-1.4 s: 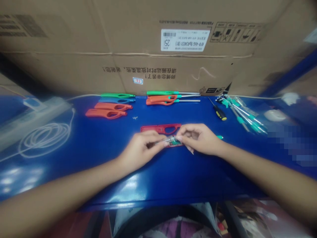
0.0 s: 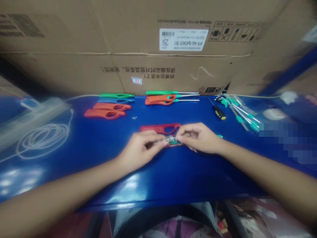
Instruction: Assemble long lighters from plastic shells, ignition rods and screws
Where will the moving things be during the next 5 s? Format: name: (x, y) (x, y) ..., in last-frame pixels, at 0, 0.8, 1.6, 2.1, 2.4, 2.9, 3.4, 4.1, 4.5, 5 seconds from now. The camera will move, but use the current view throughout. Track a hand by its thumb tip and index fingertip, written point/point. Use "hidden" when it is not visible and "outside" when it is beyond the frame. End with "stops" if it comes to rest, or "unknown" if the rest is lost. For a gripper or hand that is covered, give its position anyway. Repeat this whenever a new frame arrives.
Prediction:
left hand: (167, 144)/(170, 141) (167, 143)/(169, 140) (167, 145)/(170, 143) (167, 143)/(170, 139) (167, 143)/(170, 139) (167, 143)/(171, 140) (166, 141)/(170, 137) (167, 143)/(172, 140) (167, 142)/(170, 138) (161, 145)/(162, 144)
right hand: (175, 140)/(178, 141) (174, 139)/(177, 138) (174, 140)/(176, 141) (174, 137)/(174, 139) (174, 137)/(176, 138) (173, 139)/(176, 139) (175, 138)/(172, 137) (175, 137)/(175, 139) (174, 139)/(174, 139) (176, 133)/(177, 135)

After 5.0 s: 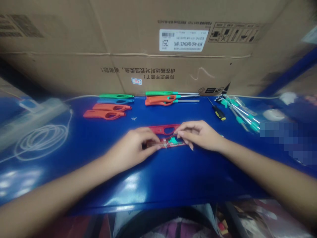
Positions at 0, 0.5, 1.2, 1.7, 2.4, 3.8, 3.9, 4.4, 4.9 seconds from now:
left hand: (161, 147)/(162, 145) (158, 146)/(162, 146) (157, 146)/(162, 145) (160, 148)/(163, 148) (159, 147)/(162, 147) (158, 147)/(162, 146) (158, 147)/(162, 147) (158, 148)/(162, 147) (163, 153)/(174, 147)
right hand: (176, 134)/(177, 136) (179, 145)/(167, 139) (179, 156)/(165, 145) (179, 161)/(167, 146) (180, 157)/(167, 147) (180, 145)/(179, 146) (180, 144)/(179, 145) (181, 143)/(180, 145) (184, 142)/(182, 146)

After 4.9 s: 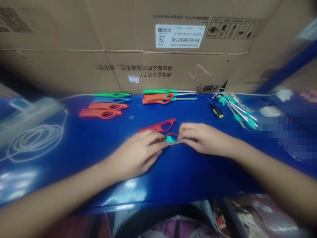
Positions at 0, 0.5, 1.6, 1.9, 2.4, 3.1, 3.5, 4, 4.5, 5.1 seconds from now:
red plastic shell cover: (158, 127) (158, 127) (163, 128) (164, 131) (163, 139) (163, 140) (163, 140) (163, 140) (162, 139) hidden
left hand: (161, 151)/(172, 145) (160, 149)/(171, 145) (151, 136)/(160, 125) (154, 138)/(158, 125) (152, 147)/(152, 143) (151, 148)/(152, 143) (151, 148)/(151, 143) (152, 148)/(152, 143) (149, 147)/(153, 140) (155, 144)/(155, 141)
right hand: (182, 140)/(180, 144) (182, 141)/(182, 143) (182, 127)/(182, 127) (180, 127)/(180, 127) (176, 144)/(171, 135) (175, 144)/(173, 137) (174, 144)/(172, 137) (175, 145)/(172, 138) (177, 144)/(171, 135) (178, 142)/(175, 139)

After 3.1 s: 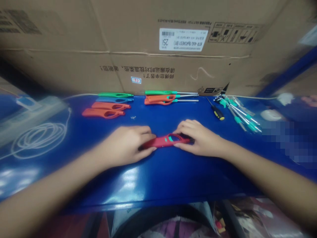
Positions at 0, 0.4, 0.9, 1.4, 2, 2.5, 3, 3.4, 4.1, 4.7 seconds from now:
red long lighter body with metal rod: (166, 142) (166, 142) (166, 142) (166, 140) (166, 140) (170, 135) (169, 137) (170, 140) (168, 144) (168, 138)
left hand: (153, 148)/(153, 143) (153, 148)/(152, 143) (154, 148)/(153, 143) (151, 147)/(154, 140) (156, 144)/(156, 141) (157, 143)/(161, 136) (157, 145)/(164, 137) (161, 147)/(167, 134) (161, 153)/(158, 144) (159, 145)/(162, 138)
right hand: (176, 145)/(174, 138) (175, 145)/(173, 138) (176, 145)/(173, 138) (178, 145)/(172, 135) (179, 143)/(177, 140) (186, 137)/(182, 135) (181, 140)/(178, 135) (179, 140)/(179, 141) (174, 150)/(171, 143) (180, 137)/(177, 135)

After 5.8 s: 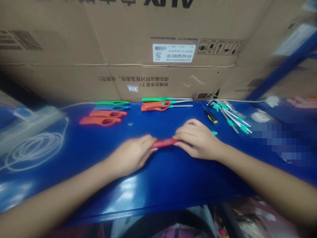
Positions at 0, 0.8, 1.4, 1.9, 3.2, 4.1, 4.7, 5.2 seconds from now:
red long lighter body with metal rod: (165, 143) (163, 147) (161, 150) (154, 129) (164, 135) (161, 139) (161, 143) (163, 138)
left hand: (156, 149)/(157, 147) (159, 142)/(155, 156) (160, 146)/(164, 155) (149, 134)/(148, 135) (152, 142)/(157, 133) (153, 145)/(159, 137) (154, 149)/(161, 143) (155, 146)/(157, 132)
right hand: (176, 143)/(175, 141) (172, 149)/(167, 138) (171, 150)/(166, 146) (188, 123)/(187, 118) (177, 136)/(176, 131) (178, 136)/(175, 133) (177, 140)/(174, 139) (181, 134)/(182, 133)

